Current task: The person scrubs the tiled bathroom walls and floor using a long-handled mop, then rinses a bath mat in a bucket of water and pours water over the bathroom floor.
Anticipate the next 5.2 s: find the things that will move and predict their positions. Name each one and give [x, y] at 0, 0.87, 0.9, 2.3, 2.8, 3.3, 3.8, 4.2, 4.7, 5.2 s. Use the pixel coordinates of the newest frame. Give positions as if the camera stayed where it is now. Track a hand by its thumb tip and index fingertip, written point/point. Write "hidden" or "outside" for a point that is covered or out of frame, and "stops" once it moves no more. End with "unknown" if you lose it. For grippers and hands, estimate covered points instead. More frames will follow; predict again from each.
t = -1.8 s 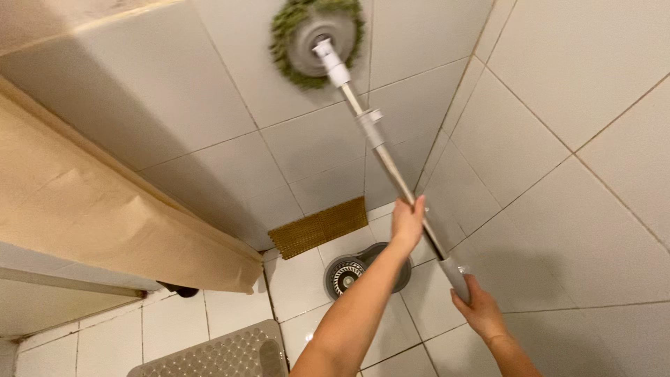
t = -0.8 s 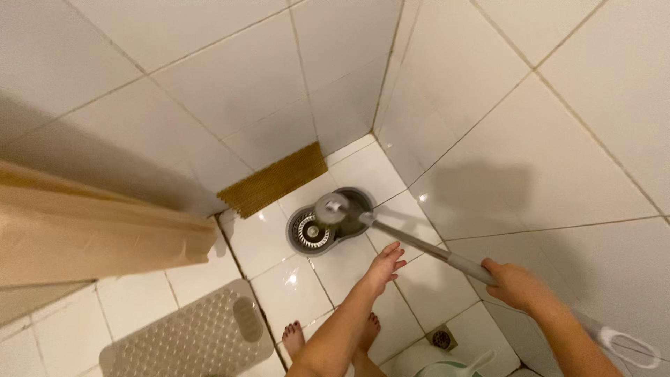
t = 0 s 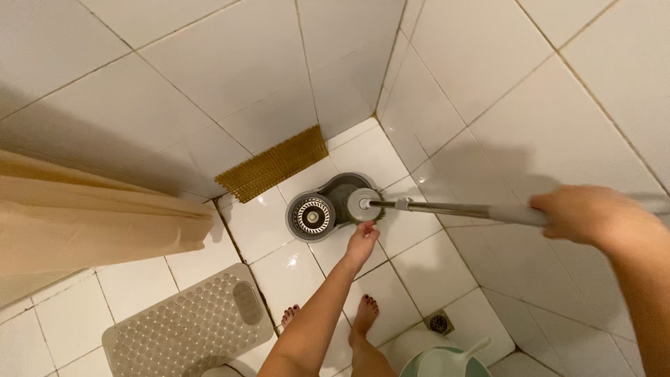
long-handled spin mop with green head: [434, 208] [390, 200] [389, 198] [360, 203] [345, 183] [363, 186] [353, 188] [354, 188] [355, 201] [362, 191]
left hand: [377, 231]/[371, 224] [367, 237]/[363, 232] [366, 237]/[363, 233] [402, 205]/[401, 206] [363, 157]/[365, 160] [391, 170]/[397, 171] [366, 171]/[369, 184] [366, 176]/[374, 181] [367, 194]/[375, 202] [331, 202]/[327, 188]
right hand: [552, 233]/[534, 214] [422, 204]/[426, 203] [418, 203]/[422, 202] [348, 221]/[341, 210] [344, 238]/[332, 231] [363, 189]/[363, 176] [349, 186]/[352, 178] [352, 191]/[353, 194] [350, 204]/[353, 195] [364, 171]/[370, 169]

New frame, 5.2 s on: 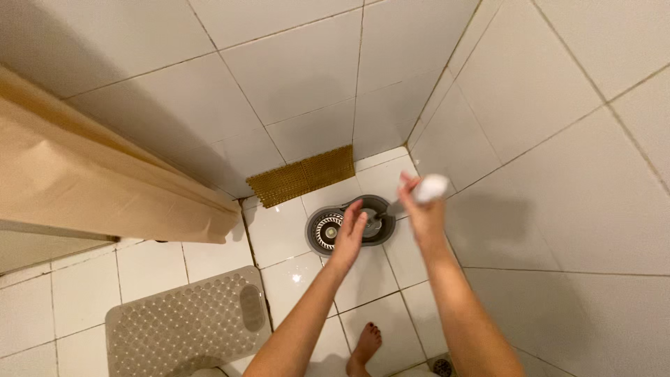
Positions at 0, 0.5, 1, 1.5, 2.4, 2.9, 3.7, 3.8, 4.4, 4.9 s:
long-handled spin mop with green head: [396, 208] [393, 218] [283, 285] [227, 281] [67, 269] [55, 253] [140, 192] [134, 193] [148, 251] [166, 235]
left hand: [364, 214]/[361, 201] [380, 224]/[380, 195] [318, 258]/[317, 240] [234, 287]/[244, 272] [133, 304]/[145, 300] [89, 263]/[42, 259] [162, 213]/[108, 199] [154, 212]/[99, 200] [197, 248]/[195, 247] [213, 249]/[197, 241]
right hand: [402, 190]/[407, 188] [412, 189]/[430, 183] [356, 330]/[399, 339] [254, 299]/[229, 272] [163, 327]/[176, 307] [162, 322]/[170, 305] [225, 271]/[235, 266] [225, 269]/[238, 263] [230, 304]/[231, 274] [281, 302]/[278, 271]

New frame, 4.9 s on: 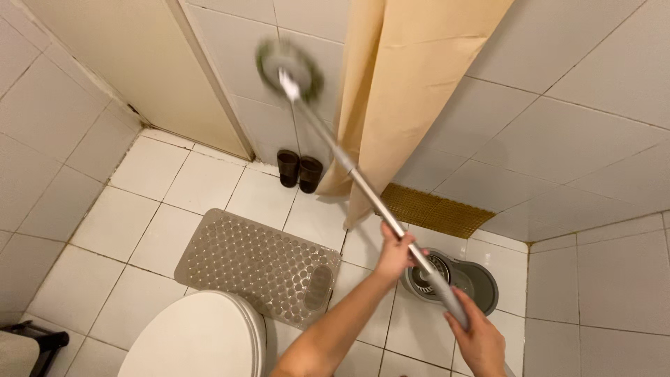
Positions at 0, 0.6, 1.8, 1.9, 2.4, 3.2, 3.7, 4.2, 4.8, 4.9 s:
long-handled spin mop with green head: [373, 197] [383, 227] [347, 212] [360, 208] [362, 206] [573, 300] [517, 249] [508, 208] [479, 234] [474, 241]
left hand: [409, 235]/[388, 217] [416, 260]/[405, 253] [368, 232]/[365, 234] [388, 237]/[383, 237] [382, 219]/[381, 224] [621, 330]/[621, 335] [540, 263]/[542, 273] [518, 226]/[542, 251] [488, 240]/[504, 253] [479, 249]/[483, 255]
right hand: [441, 318]/[450, 290] [445, 340]/[456, 315] [406, 312]/[415, 288] [421, 323]/[432, 302] [433, 308]/[437, 281] outside [594, 371]/[601, 348] [589, 329]/[601, 308] [561, 334]/[566, 311] [558, 341]/[564, 320]

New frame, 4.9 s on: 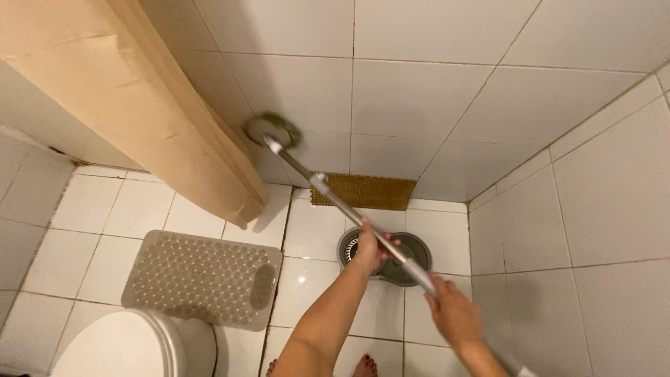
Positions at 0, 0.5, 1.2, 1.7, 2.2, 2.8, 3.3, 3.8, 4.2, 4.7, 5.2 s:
long-handled spin mop with green head: [350, 213] [337, 213] [386, 196] [399, 187] [366, 211] [306, 216] [331, 194] [441, 185] [593, 220] [612, 217] [494, 229]
left hand: [362, 219]/[373, 225] [367, 225]/[377, 235] [428, 230]/[421, 229] [438, 229]/[430, 228] [391, 222]/[401, 230] [318, 225]/[325, 235] [351, 205]/[367, 214] [488, 199]/[480, 203] [639, 290]/[595, 263] [602, 271]/[578, 246] [495, 284]/[483, 262]
right hand: [425, 294]/[431, 273] [416, 293]/[419, 272] [468, 308]/[479, 286] [473, 314]/[486, 294] [459, 317]/[454, 279] [352, 278]/[348, 252] [411, 274]/[402, 239] outside/[640, 364] outside outside outside/[488, 367]

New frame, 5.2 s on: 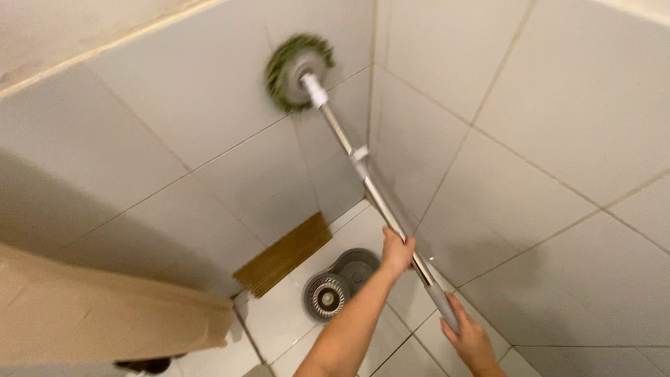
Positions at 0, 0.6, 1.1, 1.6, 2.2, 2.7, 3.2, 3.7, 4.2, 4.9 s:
long-handled spin mop with green head: [381, 203] [333, 274] [298, 299] [267, 317] outside outside outside hidden outside outside
left hand: [411, 236]/[394, 229] [366, 289]/[362, 291] [325, 294]/[336, 298] [281, 305]/[292, 298] outside outside outside unknown
right hand: [443, 320]/[453, 291] [440, 357]/[427, 325] [398, 334]/[380, 306] [294, 287]/[281, 286] outside/[140, 362] outside outside outside outside outside

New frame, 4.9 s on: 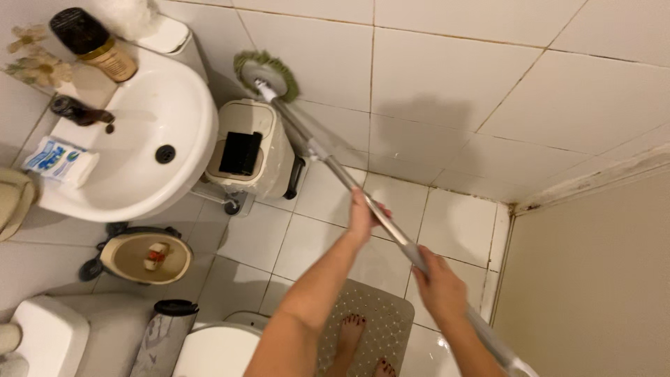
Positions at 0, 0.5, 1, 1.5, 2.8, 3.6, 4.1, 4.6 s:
long-handled spin mop with green head: [348, 182] [399, 218] [402, 196] [512, 248] [573, 296] [602, 285] [490, 284] [430, 269]
left hand: [352, 187]/[375, 199] [410, 233]/[436, 254] [420, 212]/[442, 237] [538, 294]/[527, 297] [584, 341]/[557, 335] [622, 339]/[597, 327] [504, 319]/[492, 319] [446, 302]/[438, 304]
right hand: [413, 267]/[422, 247] [461, 334]/[475, 314] [470, 320]/[486, 304] outside outside outside outside outside/[434, 373]

